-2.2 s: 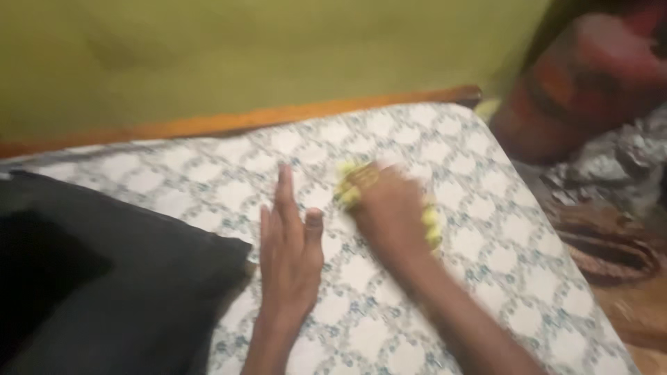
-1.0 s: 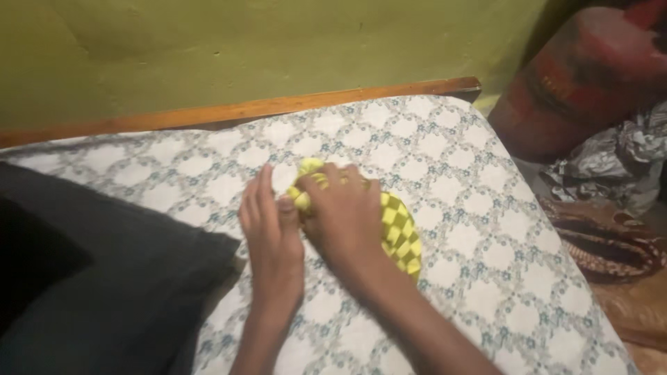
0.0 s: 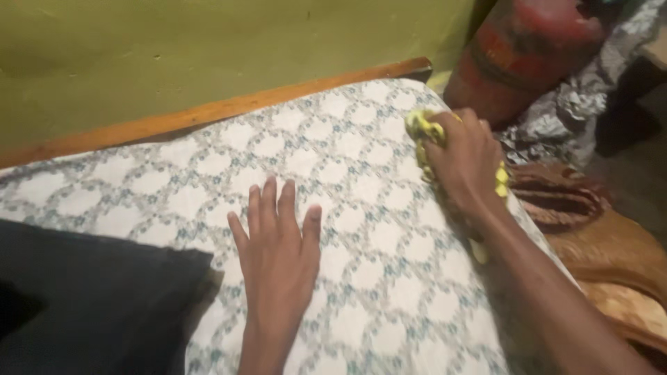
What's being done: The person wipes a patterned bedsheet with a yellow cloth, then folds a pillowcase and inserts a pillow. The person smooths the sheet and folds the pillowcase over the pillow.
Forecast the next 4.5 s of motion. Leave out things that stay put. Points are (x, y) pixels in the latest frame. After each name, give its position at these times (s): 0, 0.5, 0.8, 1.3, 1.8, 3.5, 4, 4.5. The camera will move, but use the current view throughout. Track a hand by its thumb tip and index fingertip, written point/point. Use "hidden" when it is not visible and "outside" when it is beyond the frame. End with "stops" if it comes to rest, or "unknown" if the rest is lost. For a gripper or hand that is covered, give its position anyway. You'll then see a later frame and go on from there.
yellow checkered cloth: (443, 151) (526, 183) (341, 255) (382, 175) (379, 170) (324, 331) (590, 272) (453, 287)
left hand: (313, 209)/(283, 184) (316, 217)/(290, 186) (320, 224)/(302, 181) (330, 217)/(295, 183) (325, 217)/(290, 185) outside outside outside
right hand: (418, 148)/(420, 127) (513, 169)/(514, 144) (309, 257)/(294, 221) (363, 203)/(355, 174) (349, 190)/(343, 164) (293, 340)/(289, 311) (578, 254)/(614, 215) (446, 297)/(451, 259)

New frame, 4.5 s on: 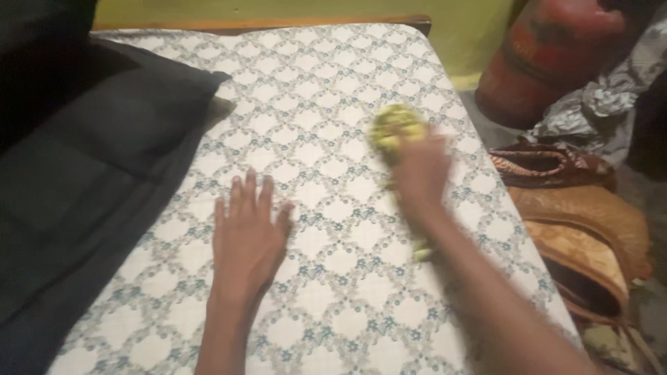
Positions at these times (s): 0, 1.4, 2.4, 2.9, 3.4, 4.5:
yellow checkered cloth: (398, 151) (387, 204) (438, 185) (338, 185) (359, 194) (447, 194)
left hand: (282, 198)/(261, 172) (272, 208)/(256, 181) (280, 208)/(261, 182) (277, 209)/(261, 182) (277, 212)/(261, 184) (273, 209)/(253, 184)
right hand: (390, 155)/(400, 130) (380, 214)/(383, 179) (433, 207)/(431, 171) (331, 195)/(334, 176) (379, 196)/(381, 164) (436, 208)/(436, 188)

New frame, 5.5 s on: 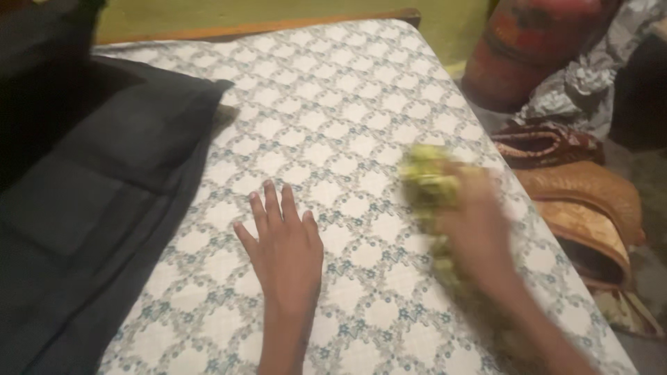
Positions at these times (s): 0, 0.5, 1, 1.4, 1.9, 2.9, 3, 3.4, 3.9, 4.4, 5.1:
yellow checkered cloth: (436, 198) (469, 199) (369, 205) (435, 216) (429, 204) (366, 213) (369, 214) (475, 182) (458, 192) (341, 202) (312, 199)
left hand: (303, 215)/(279, 187) (319, 216)/(294, 188) (320, 220)/(296, 192) (317, 220)/(293, 188) (318, 220)/(293, 189) (317, 220)/(294, 187) (317, 221)/(294, 189) (312, 219)/(286, 191) (318, 219)/(294, 191) (295, 209)/(278, 188) (282, 213)/(263, 190)
right hand: (437, 218)/(439, 175) (460, 214)/(454, 174) (347, 218)/(348, 188) (403, 236)/(411, 184) (414, 215)/(416, 178) (331, 224)/(334, 190) (335, 225)/(338, 193) (477, 191)/(468, 150) (442, 199)/(453, 168) (316, 217)/(313, 182) (309, 214)/(296, 183)

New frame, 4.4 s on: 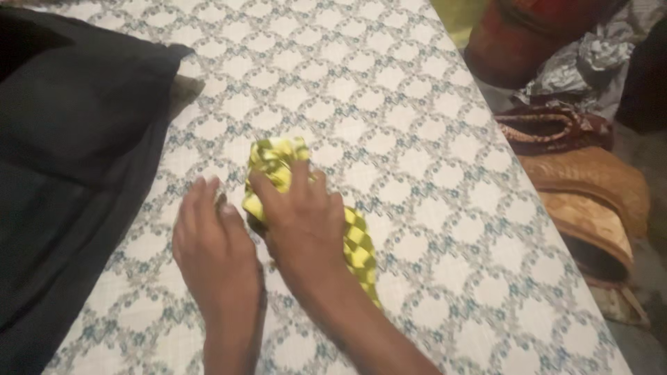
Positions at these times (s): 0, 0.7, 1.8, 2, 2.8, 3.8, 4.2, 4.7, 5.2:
yellow checkered cloth: (297, 196) (265, 192) (474, 164) (321, 188) (298, 212) (479, 147) (289, 189) (443, 139) (363, 205)
left hand: (234, 206)/(219, 179) (220, 210)/(201, 181) (236, 211)/(208, 181) (238, 218)/(207, 188) (251, 219)/(223, 180) (244, 214)/(218, 182) (240, 215)/(213, 183) (241, 211)/(214, 181) (235, 214)/(206, 183)
right hand: (267, 213)/(263, 172) (260, 209)/(246, 172) (470, 174)/(460, 134) (339, 191)/(332, 160) (298, 214)/(291, 187) (456, 170)/(455, 142) (295, 218)/(291, 162) (442, 172)/(432, 134) (361, 211)/(376, 159)

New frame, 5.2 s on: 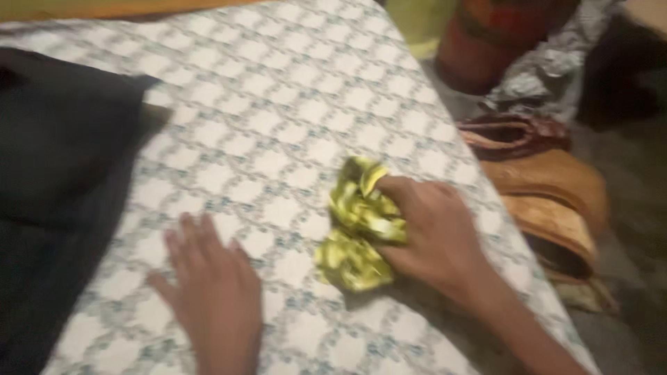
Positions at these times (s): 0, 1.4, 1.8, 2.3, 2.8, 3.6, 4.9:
yellow checkered cloth: (362, 224) (333, 186) (459, 174) (302, 231) (458, 238) (487, 194) (309, 234)
left hand: (230, 244)/(197, 214) (235, 244)/(204, 215) (230, 244)/(197, 219) (233, 249)/(199, 220) (229, 250)/(194, 224) (231, 255)/(196, 225) (223, 257)/(196, 223)
right hand: (361, 231)/(371, 177) (289, 206)/(291, 174) (444, 165)/(447, 153) (255, 238)/(265, 207) (443, 221)/(439, 196) (459, 174)/(460, 155) (291, 276)/(304, 223)

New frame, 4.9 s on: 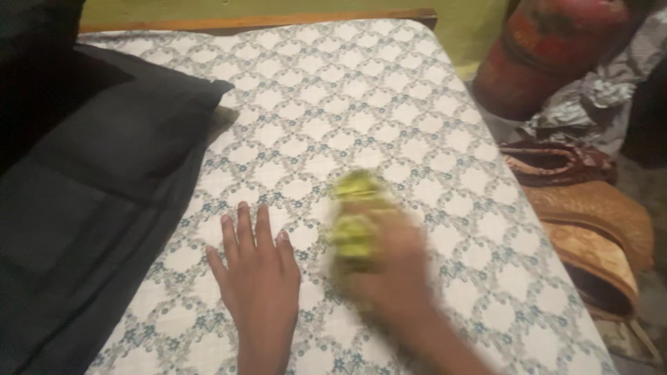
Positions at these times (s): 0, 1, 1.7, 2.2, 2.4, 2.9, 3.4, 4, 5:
yellow checkered cloth: (360, 229) (289, 211) (419, 185) (480, 196) (606, 258) outside outside hidden hidden
blue pillow in black pillowcase: (94, 208) (94, 208) (94, 208) (94, 208) (94, 208) (94, 208) (94, 208) (94, 208) (163, 288)
left hand: (279, 240)/(259, 208) (273, 247)/(257, 230) (272, 233)/(252, 204) (270, 237)/(250, 203) (267, 238)/(246, 205) (609, 264)/(586, 232) outside/(645, 350) unknown
right hand: (339, 265)/(356, 219) (268, 234)/(278, 165) (406, 194)/(408, 154) (475, 205)/(484, 171) (588, 238)/(597, 217) outside outside outside (252, 156)/(250, 149)

